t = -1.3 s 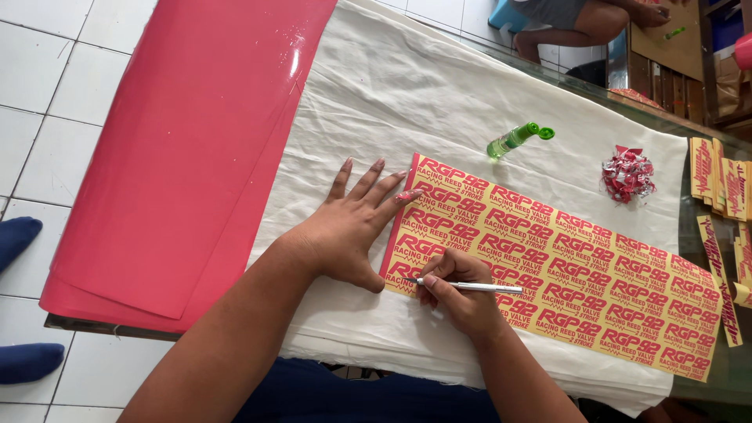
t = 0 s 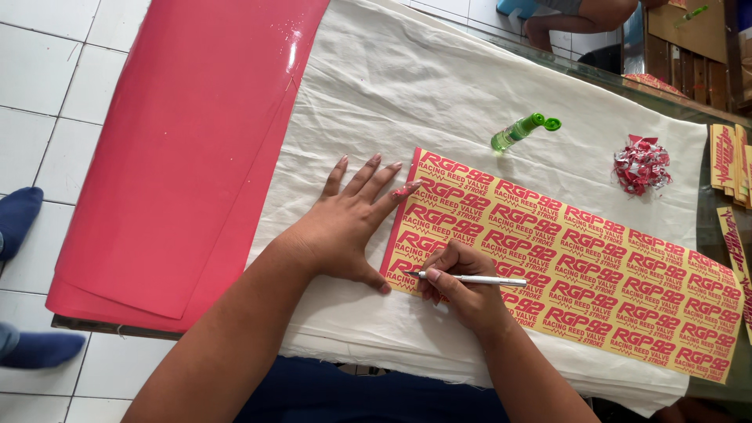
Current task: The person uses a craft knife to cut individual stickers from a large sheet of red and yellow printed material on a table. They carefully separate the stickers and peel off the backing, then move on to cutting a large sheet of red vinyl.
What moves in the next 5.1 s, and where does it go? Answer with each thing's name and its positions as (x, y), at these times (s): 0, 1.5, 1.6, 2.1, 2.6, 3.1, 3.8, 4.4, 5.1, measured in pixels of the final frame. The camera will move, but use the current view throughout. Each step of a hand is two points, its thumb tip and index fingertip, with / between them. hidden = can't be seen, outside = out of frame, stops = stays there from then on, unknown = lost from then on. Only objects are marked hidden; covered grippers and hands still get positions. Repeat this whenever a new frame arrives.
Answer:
silver craft knife: (468, 278) (466, 265) (466, 265) (629, 351) (620, 348) (598, 331) (610, 339) (636, 361) outside
yellow sticker sheet with red RGP92 logos: (558, 266) (558, 266) (558, 266) (558, 266) (558, 266) (558, 266) (558, 266) (585, 293) (622, 314)
thin red vinyl waste strip: (401, 213) (298, 124) (284, 92) (641, 80) outside (676, 143) (694, 141) hidden hidden
left hand: (387, 297)/(411, 184) (287, 135)/(292, 86) (245, 109)/(245, 51) (713, 110)/outside outside (696, 162)/(704, 140) (721, 143)/(716, 147) (508, 294)/(497, 235) (445, 231)/(384, 167)
right hand: (427, 270)/(444, 282) (438, 264)/(454, 236) (439, 265)/(455, 236) (599, 332)/(618, 315) (607, 327)/(619, 318) (579, 317)/(595, 305) (594, 323)/(608, 314) (614, 339)/(627, 328) (735, 335)/outside

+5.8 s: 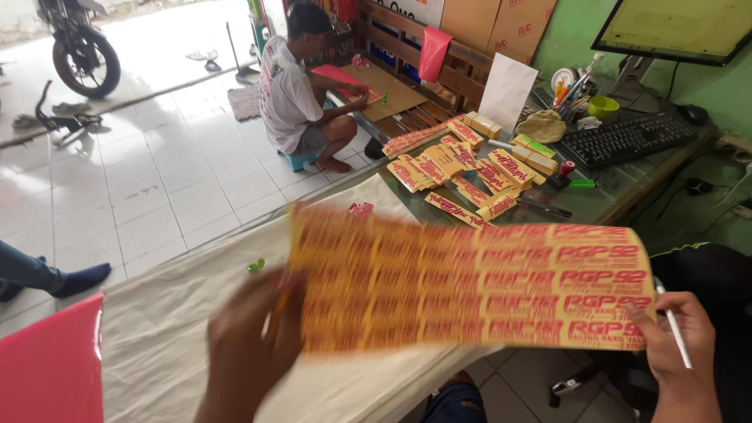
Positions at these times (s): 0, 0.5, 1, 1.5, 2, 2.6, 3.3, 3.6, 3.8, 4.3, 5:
silver craft knife: (672, 322) (562, 304) (475, 323) (386, 342) (379, 349) (382, 355) (383, 394) (394, 358) (409, 321) (378, 371) (354, 410)
yellow sticker sheet with red RGP92 logos: (470, 284) (473, 197) (460, 180) (461, 218) stops
red vinyl sheet: (52, 367) (52, 367) (52, 367) (52, 367) outside outside (212, 421) (235, 400) (226, 390) (218, 394) outside
left hand: (293, 286)/(302, 271) (381, 260)/(372, 193) outside outside outside outside outside unknown
right hand: (629, 307)/(655, 313) (552, 284)/(566, 290) (535, 256)/(557, 268) (368, 330)/(371, 331) (359, 347)/(363, 341) (362, 353)/(364, 345) (352, 417)/(369, 388) (372, 383)/(384, 359) (383, 339)/(397, 324) (355, 388)/(368, 370) outside/(343, 411)

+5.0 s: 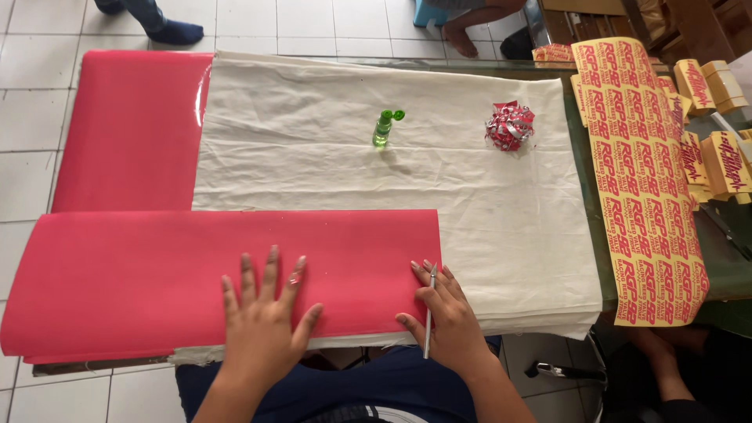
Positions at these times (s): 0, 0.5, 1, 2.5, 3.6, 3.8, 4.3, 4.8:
silver craft knife: (429, 313) (546, 249) (475, 197) (472, 199) (518, 191) (515, 195) (475, 216) (477, 207)
red vinyl sheet: (229, 280) (244, 273) (267, 277) (267, 277) (278, 240) (297, 229) stops
left hand: (316, 308)/(298, 258) (334, 302)/(321, 253) (338, 295)/(320, 253) (342, 300)/(326, 250) (456, 269)/(449, 207) (452, 271)/(448, 208) (455, 272)/(448, 220) (455, 280)/(448, 219)
right hand: (398, 316)/(416, 306) (533, 232)/(507, 234) (436, 216)/(464, 191) (439, 212)/(459, 194) (508, 168)/(487, 178) (491, 182)/(482, 180) (455, 193)/(457, 186) (450, 190)/(459, 199)

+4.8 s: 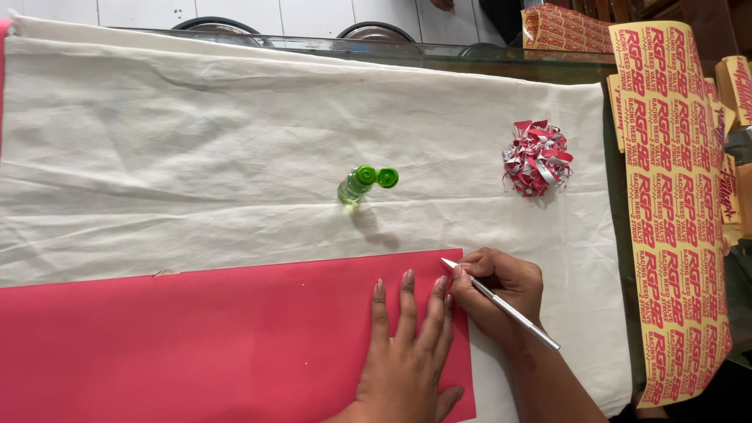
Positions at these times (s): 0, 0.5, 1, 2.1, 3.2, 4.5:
silver craft knife: (502, 304) (497, 302) (502, 302) (494, 300) (566, 230) (504, 278)
left hand: (461, 392)/(451, 302) (464, 393)/(450, 306) (465, 390)/(452, 301) (465, 390)/(451, 304) (462, 389)/(456, 301) (473, 412)/(446, 306)
right hand: (458, 269)/(474, 288) (456, 270)/(473, 289) (461, 266)/(475, 288) (456, 268)/(469, 288) (558, 203)/(559, 203) (473, 248)/(464, 245)

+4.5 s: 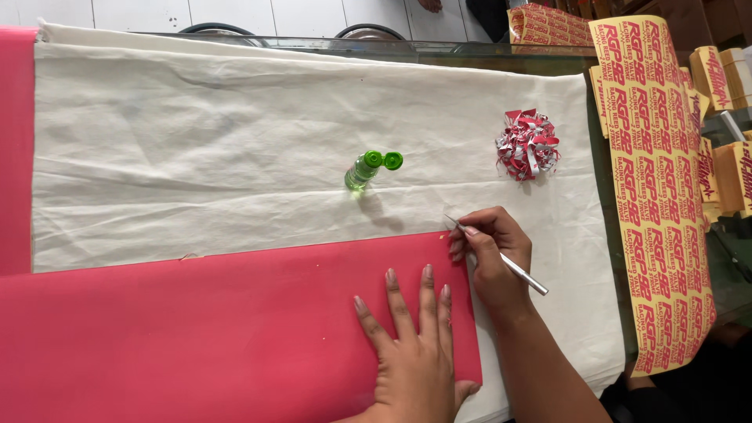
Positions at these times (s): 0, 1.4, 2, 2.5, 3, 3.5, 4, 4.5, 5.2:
silver craft knife: (499, 256) (487, 279) (491, 280) (491, 279) (488, 277) (487, 281) (556, 253) (569, 226) (552, 228)
left hand: (476, 386)/(447, 286) (449, 373)/(433, 283) (449, 375)/(433, 284) (450, 382)/(435, 286) stops
right hand: (470, 231)/(462, 228) (450, 248)/(462, 264) (451, 249)/(462, 267) (450, 249)/(463, 267) (448, 248)/(460, 265) (447, 256)/(460, 270) (517, 213)/(528, 232) (551, 188)/(551, 200) (537, 196)/(540, 199)

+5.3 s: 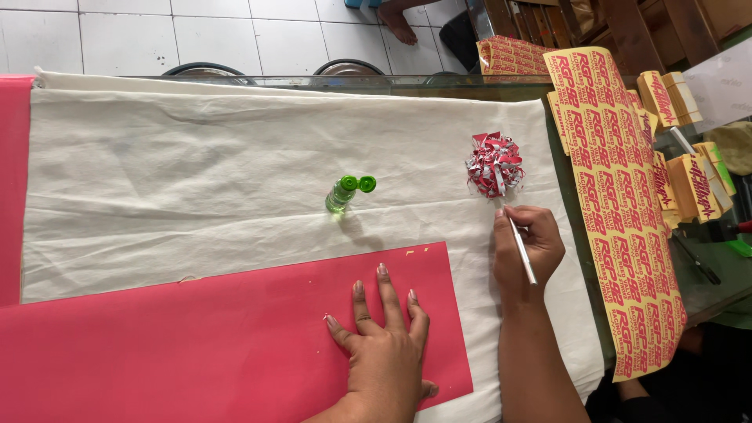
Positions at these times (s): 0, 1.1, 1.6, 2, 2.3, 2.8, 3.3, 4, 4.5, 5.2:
silver craft knife: (518, 242) (506, 252) (454, 281) (448, 293) (449, 287) (448, 284) (447, 285) (445, 285) (446, 283) (506, 264)
left hand: (436, 394)/(415, 299) (435, 390)/(415, 297) (442, 389)/(419, 295) (402, 338)/(408, 295) stops
right hand: (502, 213)/(503, 214) (487, 224)/(486, 225) (425, 263)/(411, 261) (413, 267)/(419, 271) (413, 263)/(430, 276) (414, 263)/(429, 275) (414, 264)/(428, 277) (413, 264)/(426, 278) (411, 263)/(426, 277) (463, 239)/(477, 250)

